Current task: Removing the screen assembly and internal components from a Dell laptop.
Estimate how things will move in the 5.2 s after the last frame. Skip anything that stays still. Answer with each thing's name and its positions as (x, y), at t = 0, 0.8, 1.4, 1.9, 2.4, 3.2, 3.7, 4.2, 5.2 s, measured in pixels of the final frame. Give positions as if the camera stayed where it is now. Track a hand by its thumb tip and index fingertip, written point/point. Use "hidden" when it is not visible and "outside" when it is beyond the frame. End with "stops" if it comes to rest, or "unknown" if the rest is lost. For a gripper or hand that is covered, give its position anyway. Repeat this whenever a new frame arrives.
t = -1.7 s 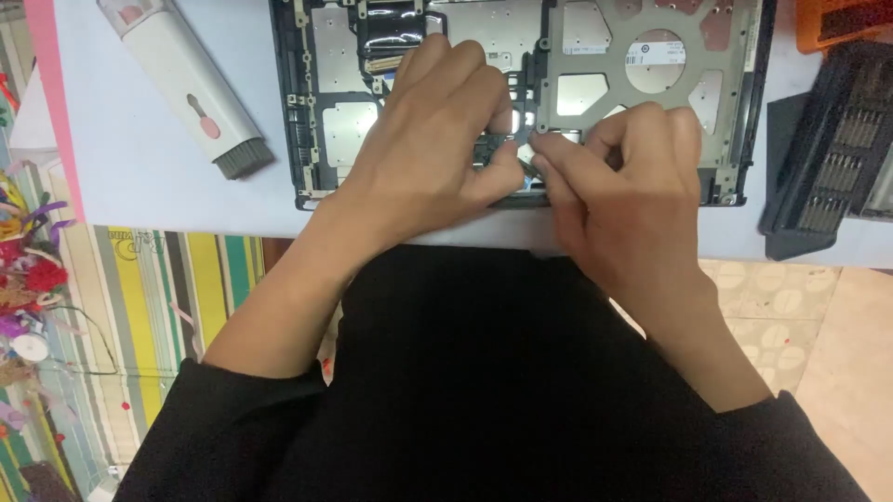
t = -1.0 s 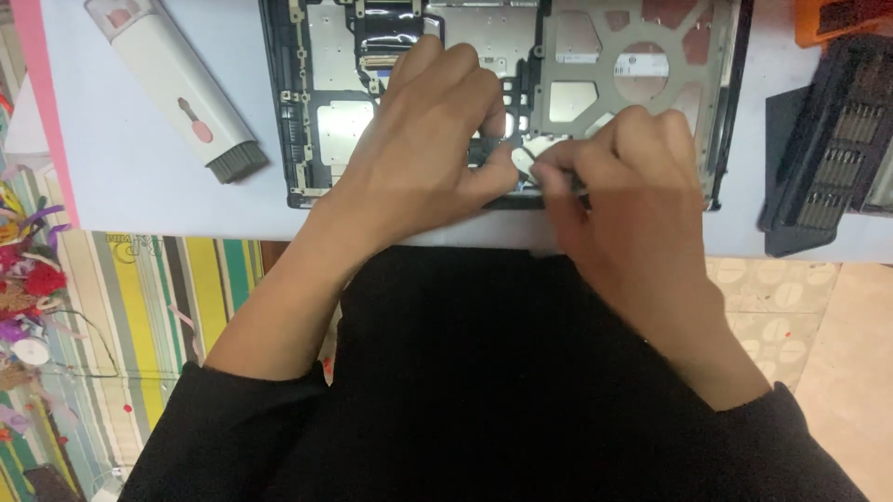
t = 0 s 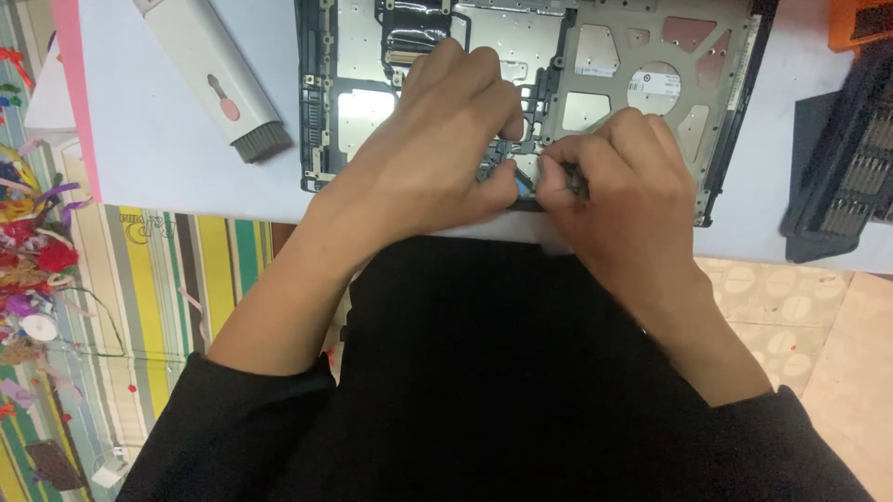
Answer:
left hand: (506, 163)/(506, 137) (487, 137)/(504, 138) (448, 168)/(496, 142) (437, 148)/(495, 146) (468, 128)/(495, 141) (454, 125)/(493, 135) (471, 118)/(506, 132) (461, 128)/(504, 134) (488, 194)/(448, 146)
right hand: (560, 147)/(566, 158) (543, 152)/(551, 156) (536, 152)/(544, 156) (533, 158)/(547, 166) (536, 150)/(546, 157) (488, 211)/(522, 147) (547, 179)/(555, 173) (571, 190)/(579, 196) (512, 165)/(527, 162)

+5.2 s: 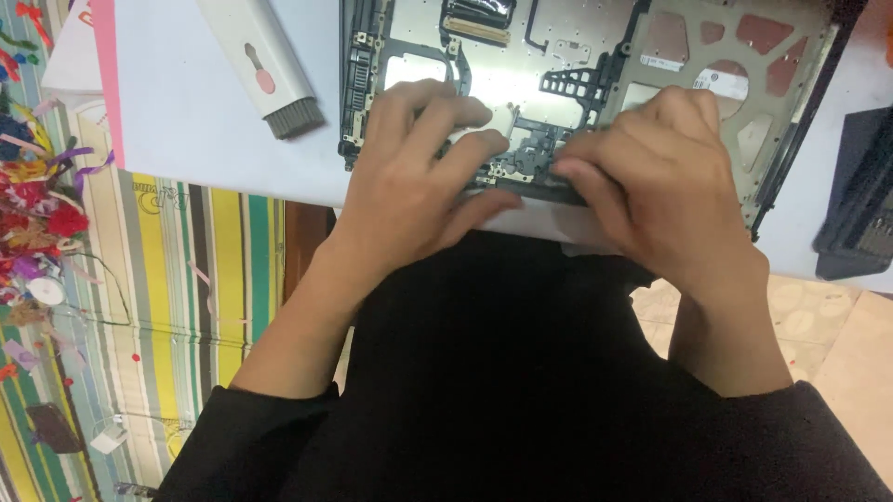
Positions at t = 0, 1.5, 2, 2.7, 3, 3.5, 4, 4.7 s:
laptop keyboard and palmrest assembly: (586, 67) (586, 67) (586, 67) (586, 67) (606, 53) (633, 51) (640, 50) (655, 35)
display cable bundle with blue tab: (561, 174) (575, 168) (585, 166) (632, 190) (618, 188) (634, 188) (619, 177) (651, 170)
left hand: (528, 190)/(493, 138) (525, 197)/(494, 141) (514, 187)/(487, 142) (610, 148)/(642, 152) (586, 138)/(590, 175) (624, 124)/(658, 154) (605, 109)/(622, 154) (705, 169)/(659, 151)
right hand: (554, 163)/(569, 160) (588, 170)/(613, 167) (712, 155)/(715, 161) (659, 240)/(737, 162) (679, 219)/(738, 181) (732, 210)/(773, 187) (754, 205)/(788, 176) (763, 209)/(812, 177)

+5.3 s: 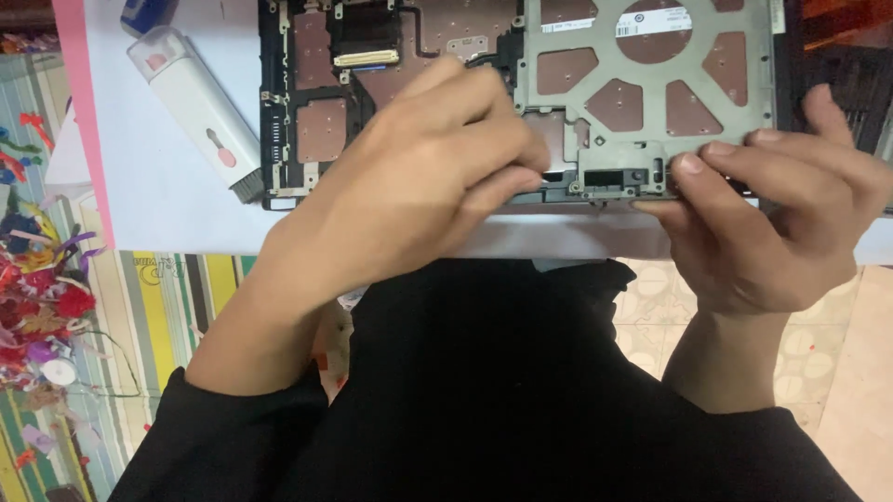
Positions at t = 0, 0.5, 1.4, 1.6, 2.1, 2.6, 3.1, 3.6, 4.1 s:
laptop keyboard and palmrest assembly: (523, 63) (509, 66) (483, 49) (455, 49) (454, 42) (451, 53) (438, 65) (456, 39) (467, 56)
display cable bundle with blue tab: (547, 180) (552, 176) (578, 193) (560, 189) (526, 180) hidden hidden hidden hidden
left hand: (535, 166)/(523, 166) (322, 146)/(337, 138) (492, 154)/(444, 98) (485, 161)/(438, 121) (415, 130)/(392, 127) (389, 109)/(388, 133) (391, 205)/(380, 217) (397, 249)/(362, 234) (446, 218)/(417, 179)
right hand: (647, 214)/(681, 168) (637, 198)/(672, 163) (659, 194)/(644, 217) (682, 187)/(707, 161) (664, 137)/(676, 134) (491, 111)/(485, 100) (406, 190)/(420, 132) (426, 148)/(447, 86) (431, 176)/(449, 116)

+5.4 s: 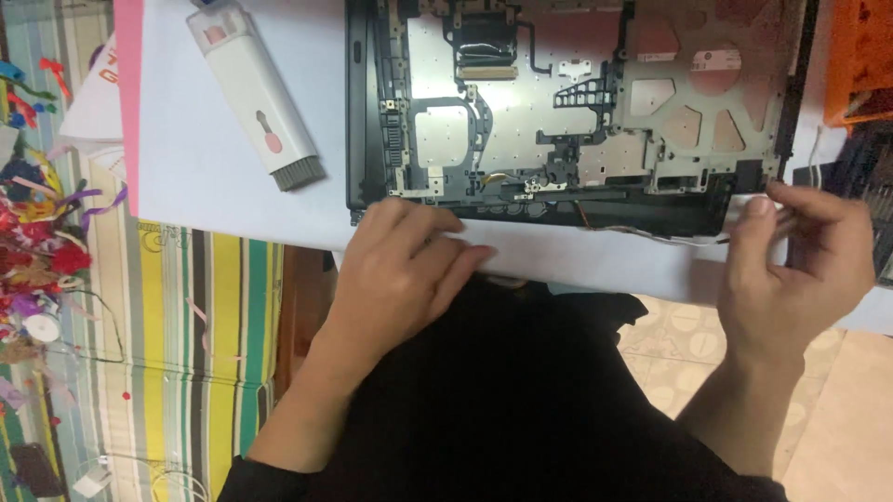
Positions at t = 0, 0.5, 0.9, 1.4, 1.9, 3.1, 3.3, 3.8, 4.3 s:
laptop keyboard and palmrest assembly: (586, 77) (584, 72) (585, 68) (588, 60) outside (586, 27) (572, 125) (508, 253) (552, 229)
display cable bundle with blue tab: (621, 230) (553, 198) stops
left hand: (490, 248)/(455, 250) (440, 206)/(425, 134) (419, 210)/(413, 141) (414, 197)/(394, 128) (282, 56)/outside outside (195, 24)/outside (224, 211)/(273, 158) (392, 194)/(366, 136)
right hand: (770, 194)/(780, 192) (721, 203)/(796, 150) (716, 208)/(801, 176) (716, 193)/(776, 220) outside outside outside (738, 225)/(709, 216) (751, 214)/(775, 181)

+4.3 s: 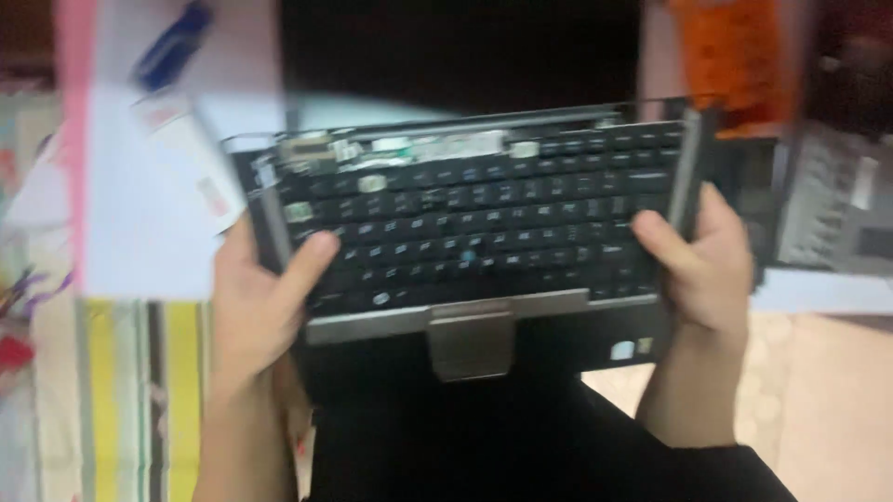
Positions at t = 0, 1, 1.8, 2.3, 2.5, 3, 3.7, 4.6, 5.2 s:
laptop keyboard and palmrest assembly: (481, 251) (464, 250) (272, 89) outside outside outside outside outside outside
black laptop screen assembly: (460, 63) (460, 63) (460, 63) (460, 63) (460, 63) (460, 63) (460, 63) (460, 63) (474, 124)
left hand: (327, 234)/(301, 187) (259, 249)/(271, 224) (43, 138)/(26, 94) outside outside outside outside outside (346, 126)/(286, 146)
right hand: (641, 218)/(657, 189) (644, 237)/(630, 193) (593, 165)/(658, 137) (581, 157)/(660, 130) (591, 144)/(664, 135) (602, 141)/(664, 140) (622, 137)/(654, 138) (646, 137)/(651, 138) (632, 152)/(652, 126)

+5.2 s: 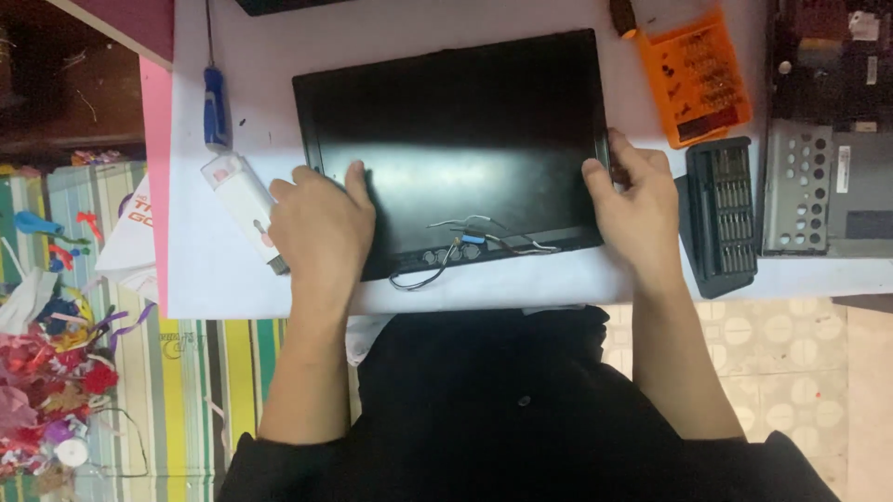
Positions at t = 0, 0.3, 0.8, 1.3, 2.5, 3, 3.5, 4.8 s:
laptop keyboard and palmrest assembly: (293, 4) (293, 4) (293, 4) (406, 65) hidden hidden hidden hidden
black laptop screen assembly: (458, 153) (454, 148) (459, 195) (457, 195) outside outside outside outside
left hand: (354, 166)/(309, 187) (341, 142)/(298, 176) (309, 161)/(329, 177) (309, 161)/(308, 144) outside outside outside outside
right hand: (594, 162)/(612, 138) (591, 138)/(601, 142) (566, 94)/(594, 106) (566, 102)/(553, 54) outside outside outside outside

